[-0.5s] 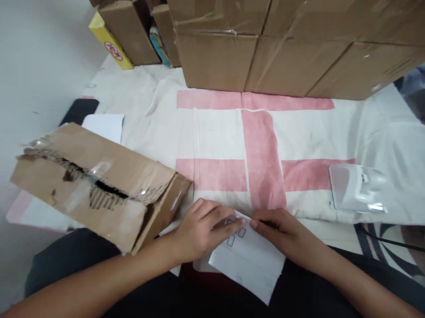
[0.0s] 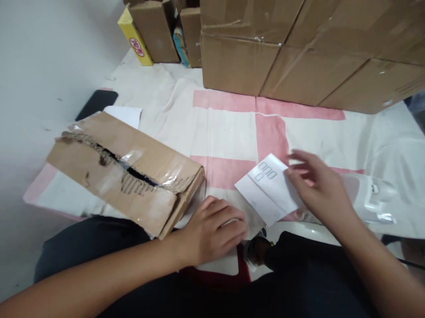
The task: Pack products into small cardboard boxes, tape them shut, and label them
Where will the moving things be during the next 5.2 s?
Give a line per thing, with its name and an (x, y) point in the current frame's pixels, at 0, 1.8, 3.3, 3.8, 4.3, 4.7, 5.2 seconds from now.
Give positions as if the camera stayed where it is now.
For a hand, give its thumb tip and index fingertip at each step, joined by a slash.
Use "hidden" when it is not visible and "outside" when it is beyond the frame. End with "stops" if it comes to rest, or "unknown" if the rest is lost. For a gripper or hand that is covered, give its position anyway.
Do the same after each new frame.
worn taped cardboard box: (126, 173) (133, 178) outside outside outside stops
folded white paper with drawn labels: (269, 189) (269, 180) stops
long cardboard box with flaps: (156, 31) (156, 31) (156, 31) (156, 31) (156, 31) (156, 31) outside
left hand: (241, 229)/(243, 230) (71, 165)/(51, 137) (234, 182)/(234, 166) (231, 185)/(236, 171) (238, 188)/(240, 173) (228, 176)/(226, 164) unknown
right hand: (287, 170)/(289, 160) (192, 207)/(193, 206) outside outside outside/(408, 156) (243, 99)/(243, 99) (119, 25)/outside

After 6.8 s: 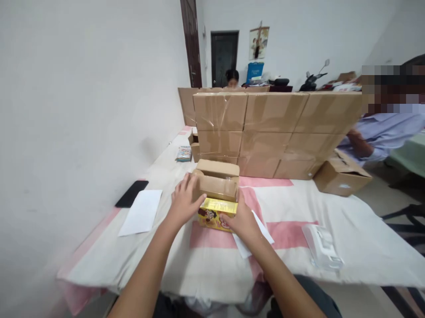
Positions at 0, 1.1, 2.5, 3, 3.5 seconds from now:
yellow product carton: (216, 215) (219, 204) (230, 233) (224, 233) (229, 237)
long cardboard box with flaps: (218, 184) (219, 197) (226, 243) (220, 241) (229, 241)
left hand: (201, 195)/(195, 176) (195, 218)/(197, 223) (204, 235)/(206, 230) unknown
right hand: (222, 215)/(234, 185) (229, 206)/(223, 197) (252, 230)/(245, 233) (241, 231)/(247, 238) (264, 237)/(253, 221)

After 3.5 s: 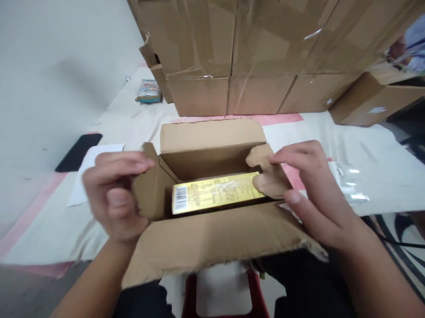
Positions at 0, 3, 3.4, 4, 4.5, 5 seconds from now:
long cardboard box with flaps: (216, 203) (192, 168) stops
strip of clear tape: hidden hidden (391, 217) (387, 218) (367, 213) (368, 215)
left hand: (116, 190)/(144, 171) (362, 214)/(363, 161) (347, 209)/(362, 162) stops
right hand: (284, 188)/(264, 162) outside/(412, 194) (400, 243)/(388, 241) (403, 234)/(378, 216) (373, 230)/(354, 215) (370, 227)/(376, 222)

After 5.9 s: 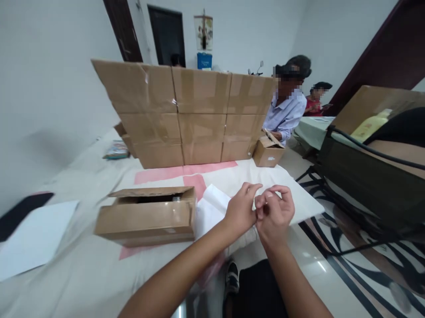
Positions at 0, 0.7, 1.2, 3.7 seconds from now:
strip of clear tape: (258, 201) (118, 259) (130, 250) hidden
left hand: (259, 205)/(263, 188) (116, 258)/(143, 246) (125, 251)/(125, 255) unknown
right hand: (266, 192)/(271, 194) (120, 273)/(113, 253) (140, 271)/(130, 248) outside

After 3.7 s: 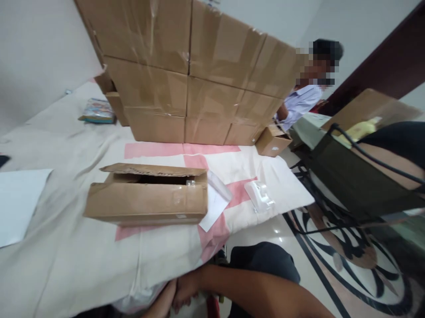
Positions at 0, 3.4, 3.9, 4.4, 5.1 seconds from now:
right hand: (171, 317)/(176, 316) (187, 300)/(173, 313) unknown

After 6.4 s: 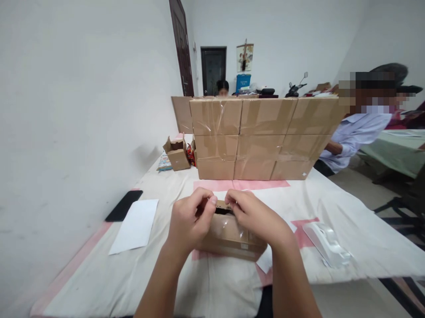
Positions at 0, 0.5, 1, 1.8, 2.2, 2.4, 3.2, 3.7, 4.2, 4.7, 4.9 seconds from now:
strip of clear tape: (222, 205) (218, 210) (202, 206) (206, 207) (209, 209) (207, 209) (212, 208) (208, 211) (203, 212) stops
left hand: (212, 198)/(213, 205) (205, 208)/(205, 215) (179, 203)/(180, 211) (180, 204)/(185, 211) (184, 203)/(190, 209) (182, 203)/(188, 209) (187, 204)/(193, 211) (187, 204)/(193, 210) (185, 208)/(192, 213) (188, 211)/(193, 216) (190, 212)/(194, 217)
right hand: (236, 204)/(231, 210) (237, 213)/(230, 220) (230, 208)/(223, 212) (235, 206)/(229, 213) (233, 208)/(226, 213) (233, 210)/(226, 216) (236, 209)/(227, 209) (231, 216)/(221, 211) (222, 212)/(210, 211) (216, 210)/(206, 207) (216, 207)/(208, 205)

